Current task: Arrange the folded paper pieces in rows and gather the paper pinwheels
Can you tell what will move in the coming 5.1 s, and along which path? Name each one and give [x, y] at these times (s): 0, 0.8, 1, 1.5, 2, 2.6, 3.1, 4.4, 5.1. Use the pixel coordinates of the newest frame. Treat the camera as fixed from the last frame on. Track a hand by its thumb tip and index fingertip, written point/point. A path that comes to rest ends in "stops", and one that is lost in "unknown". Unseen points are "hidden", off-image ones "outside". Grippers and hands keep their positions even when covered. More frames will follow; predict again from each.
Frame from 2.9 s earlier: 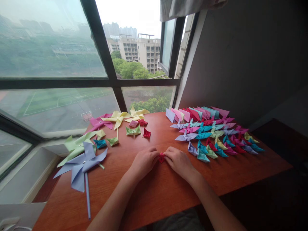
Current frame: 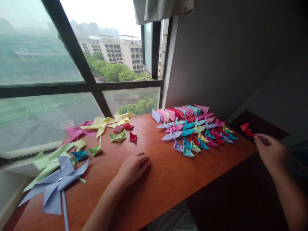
red paper boat: [247, 130] [237, 134] [236, 134] [228, 139] stops
red paper boat: [133, 137] [133, 137] [133, 137] [133, 137] [133, 137] [130, 142] [150, 155] [187, 162] [187, 162]
left hand: [148, 162]/[151, 164] [148, 160]/[150, 163] [148, 160]/[150, 164] [147, 161]/[150, 163] [138, 156]/[140, 157] stops
right hand: [254, 138]/[255, 136] [241, 138]/[240, 137] [240, 137]/[239, 136] [235, 132]/[235, 127] [148, 148]/[145, 147] [138, 143]/[135, 142] [157, 158]/[156, 160] [194, 170]/[193, 167] [193, 170]/[192, 168]

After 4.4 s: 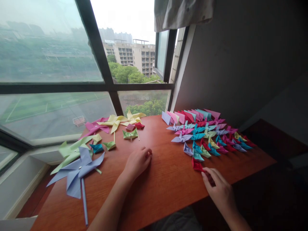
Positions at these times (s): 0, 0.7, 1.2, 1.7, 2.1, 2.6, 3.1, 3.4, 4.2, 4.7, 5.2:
light green paper boat: [109, 146] [109, 146] [109, 146] [109, 146] [113, 146] [115, 144] [117, 142] [119, 141] [158, 156] [157, 155] [155, 155]
left hand: [150, 156]/[152, 156] [149, 155]/[152, 155] [150, 156]/[151, 156] [131, 145]/[132, 144] [117, 145]/[114, 146] [119, 146]/[116, 148] [121, 146]/[119, 147] [121, 145]/[119, 147] [153, 158]/[155, 160] [150, 155]/[152, 157] [148, 153]/[151, 155]
right hand: [204, 174]/[203, 171] [203, 174]/[202, 171] [200, 177]/[197, 171] [160, 161]/[156, 159] [161, 160]/[156, 159] [161, 160]/[156, 160] [161, 161]/[156, 161] [161, 161]/[156, 162] [164, 156]/[161, 153] [165, 155]/[162, 155] [164, 158]/[161, 159]

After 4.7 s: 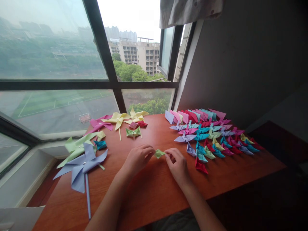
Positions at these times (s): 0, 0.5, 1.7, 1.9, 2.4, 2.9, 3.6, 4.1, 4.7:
light green paper boat: [159, 153] [157, 154] [214, 165] stops
left hand: [152, 153]/[155, 155] [151, 151]/[153, 153] [152, 155]/[156, 152] [152, 155]/[156, 152] [154, 154]/[156, 154] [154, 154]/[156, 155] [137, 144]/[139, 138] [134, 140]/[133, 136] [126, 138]/[126, 136]
right hand: [167, 154]/[164, 154] [167, 157]/[163, 158] [224, 177]/[222, 173] [220, 174]/[218, 171] [218, 172]/[218, 169] [218, 172]/[218, 169] [168, 167]/[164, 161] [165, 165]/[161, 161] [166, 164]/[160, 162]

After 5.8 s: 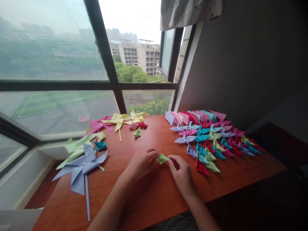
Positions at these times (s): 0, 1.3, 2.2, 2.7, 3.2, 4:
light green paper boat: [163, 158] [226, 165] [221, 164] stops
left hand: [155, 158]/[159, 160] [153, 155]/[155, 156] [154, 155]/[155, 156] [154, 155]/[155, 156] [143, 146]/[145, 142] [138, 142]/[139, 142]
right hand: [170, 160]/[167, 159] [236, 174]/[236, 172] [229, 171]/[229, 168] [228, 170]/[228, 168] [219, 171]/[217, 165] [173, 173]/[167, 170]

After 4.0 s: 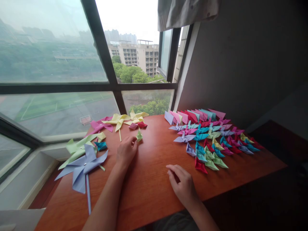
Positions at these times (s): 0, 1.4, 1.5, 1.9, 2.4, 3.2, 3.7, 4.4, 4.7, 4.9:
light green paper boat: [139, 136] [168, 168] [168, 168] [168, 167] [164, 166] [174, 162] [234, 159] [228, 159] stops
left hand: [137, 142]/[138, 142] [159, 169]/[162, 171] [159, 168]/[162, 170] [159, 167]/[162, 170] [156, 163]/[159, 164] [156, 157]/[161, 155] [157, 157]/[159, 159] stops
right hand: [171, 172]/[166, 169] [176, 166]/[172, 164] [176, 166]/[172, 164] [177, 166]/[172, 162] [174, 168]/[169, 167] [184, 169]/[180, 168] [244, 168]/[242, 165] [237, 165]/[235, 162] stops

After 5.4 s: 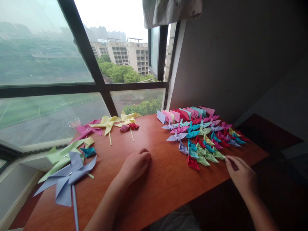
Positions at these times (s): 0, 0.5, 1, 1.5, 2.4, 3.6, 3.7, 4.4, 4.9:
teal paper boat: [88, 152] [88, 152] [88, 152] [88, 152] [91, 152] [154, 166] [152, 166] [174, 165] [232, 153]
left hand: [149, 158]/[152, 161] [149, 159]/[152, 161] [138, 151]/[140, 149] [120, 143]/[120, 137] [96, 151]/[93, 154] [143, 171]/[149, 170] [142, 171]/[149, 170] [138, 157]/[142, 151] [139, 157]/[142, 153]
right hand: [228, 160]/[226, 157] [229, 160]/[228, 156] [172, 165]/[167, 163] [160, 166]/[155, 165] [160, 165]/[155, 165] [162, 161]/[158, 158] [161, 162]/[157, 162] [187, 170]/[182, 168] [242, 159]/[241, 155]

